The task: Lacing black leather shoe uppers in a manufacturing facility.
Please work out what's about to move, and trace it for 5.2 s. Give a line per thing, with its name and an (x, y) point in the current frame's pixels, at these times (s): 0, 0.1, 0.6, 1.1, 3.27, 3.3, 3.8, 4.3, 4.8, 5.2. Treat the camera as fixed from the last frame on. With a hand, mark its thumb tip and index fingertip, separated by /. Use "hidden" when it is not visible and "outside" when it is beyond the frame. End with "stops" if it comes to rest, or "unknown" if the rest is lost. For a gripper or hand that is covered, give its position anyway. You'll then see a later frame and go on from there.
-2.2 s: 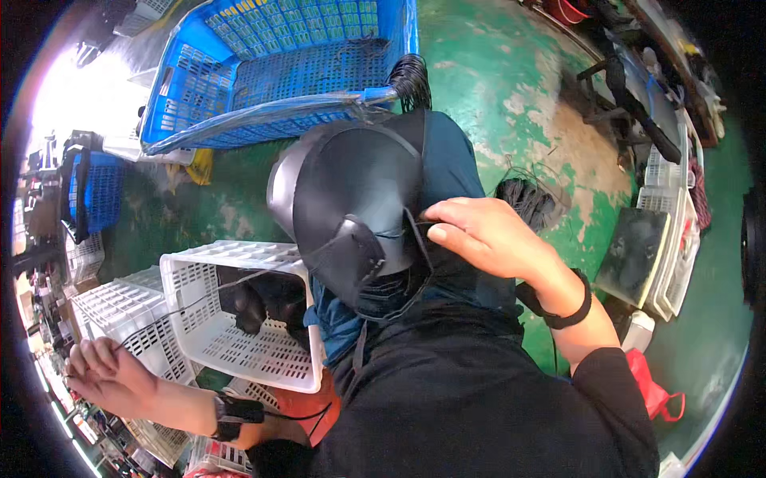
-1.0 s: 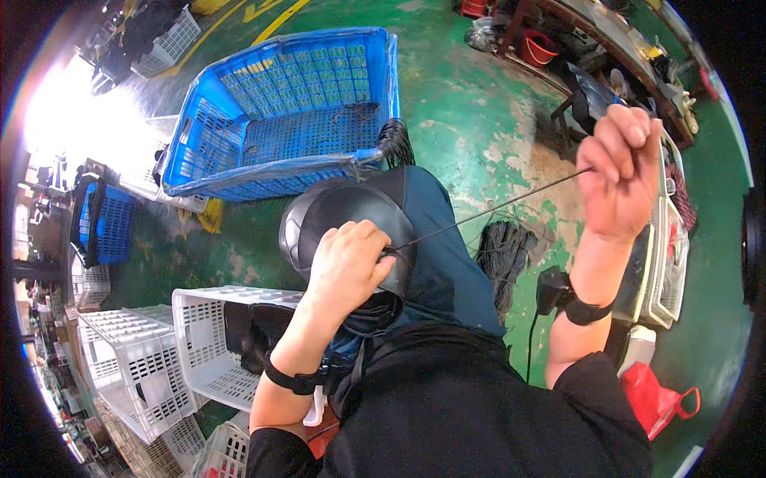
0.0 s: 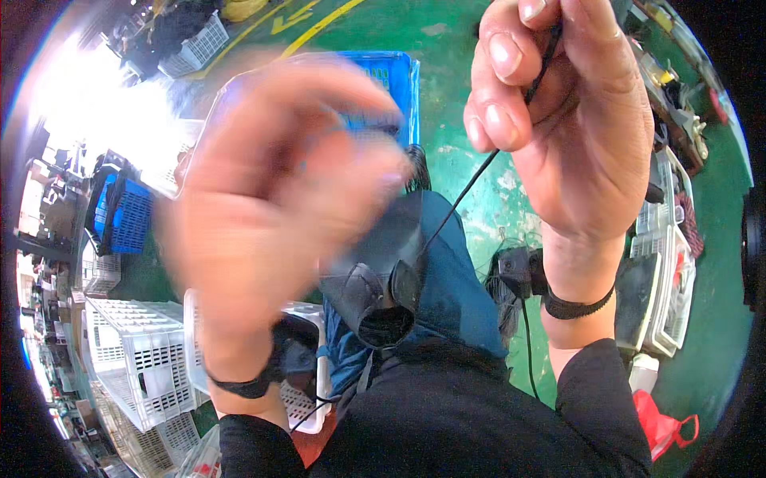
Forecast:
black leather shoe upper: (376, 275) (375, 305) (360, 257) (358, 264) (365, 261) (366, 261) (363, 261) (363, 253) (371, 263) (369, 254)
black shoelace: (469, 189) (468, 209) (493, 209) (374, 279) (377, 293) (378, 293) (393, 286) (418, 275) (378, 282) (407, 279)
left hand: (357, 203)/(363, 148) (422, 264)/(419, 230) (408, 279)/(399, 268) (363, 305)/(352, 290) (390, 289)/(398, 266) (391, 290)/(399, 266) (396, 288)/(404, 260) (369, 283)/(379, 262) (337, 263)/(340, 246) (400, 278)/(400, 275)
right hand: outside/(522, 12) (601, 15)/(537, 26) (647, 68)/(567, 67) (378, 278)/(381, 273) (405, 276)/(403, 283) (406, 276)/(403, 283) (403, 279)/(401, 283) (466, 243)/(461, 257) (411, 279)/(423, 264) (417, 277)/(418, 280)

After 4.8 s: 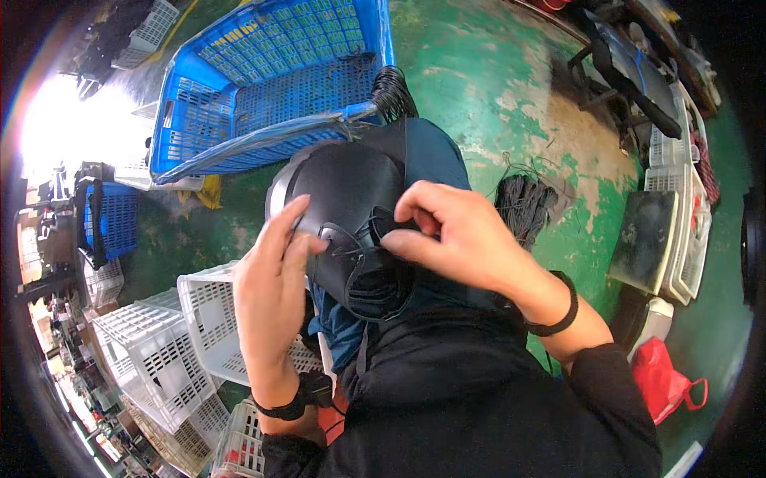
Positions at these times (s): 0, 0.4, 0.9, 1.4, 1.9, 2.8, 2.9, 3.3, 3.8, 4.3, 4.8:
black shoelace: (357, 247) (395, 235) (394, 239) (395, 237) (428, 230) (330, 236) (330, 236) (327, 237) (346, 259) (354, 260) (359, 251)
left hand: (299, 235)/(301, 211) (385, 238)/(385, 233) (386, 250)/(380, 253) (391, 242)/(384, 247) (360, 276)/(329, 263) (325, 265)/(327, 255) (327, 268)/(328, 258) (316, 259)/(316, 254) (309, 299)/(270, 272) (310, 301)/(301, 280) (262, 297)/(262, 273)
right hand: (397, 239)/(412, 216) (408, 230)/(410, 232) (408, 228)/(406, 234) (402, 235)/(403, 238) (551, 144)/(548, 148) (354, 260)/(353, 249) (353, 260)/(352, 248) (360, 271)/(345, 233) (405, 258)/(385, 200) (425, 248)/(410, 213) (440, 197)/(413, 179)

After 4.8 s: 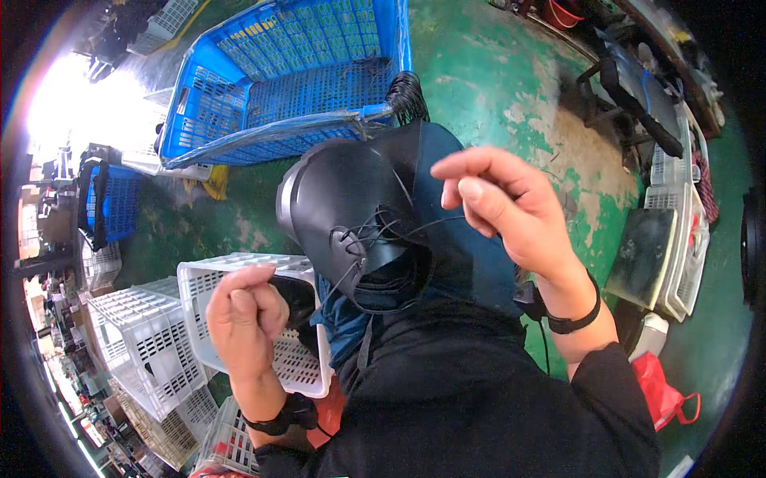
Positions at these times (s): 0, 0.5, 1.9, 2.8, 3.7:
black leather shoe upper: (356, 225) (369, 246) (354, 221) (344, 208) (351, 221)
black shoelace: (373, 239) (358, 213) (360, 229) (351, 223) (369, 243)
left hand: (271, 281)/(273, 257) (340, 162)/(369, 178) (291, 271)/(313, 250) (352, 237)/(338, 237) (334, 263)/(335, 269)
right hand: (456, 191)/(430, 173) (349, 142)/(324, 73) (414, 215)/(412, 218) (365, 223)/(350, 214) (398, 233)/(399, 231)

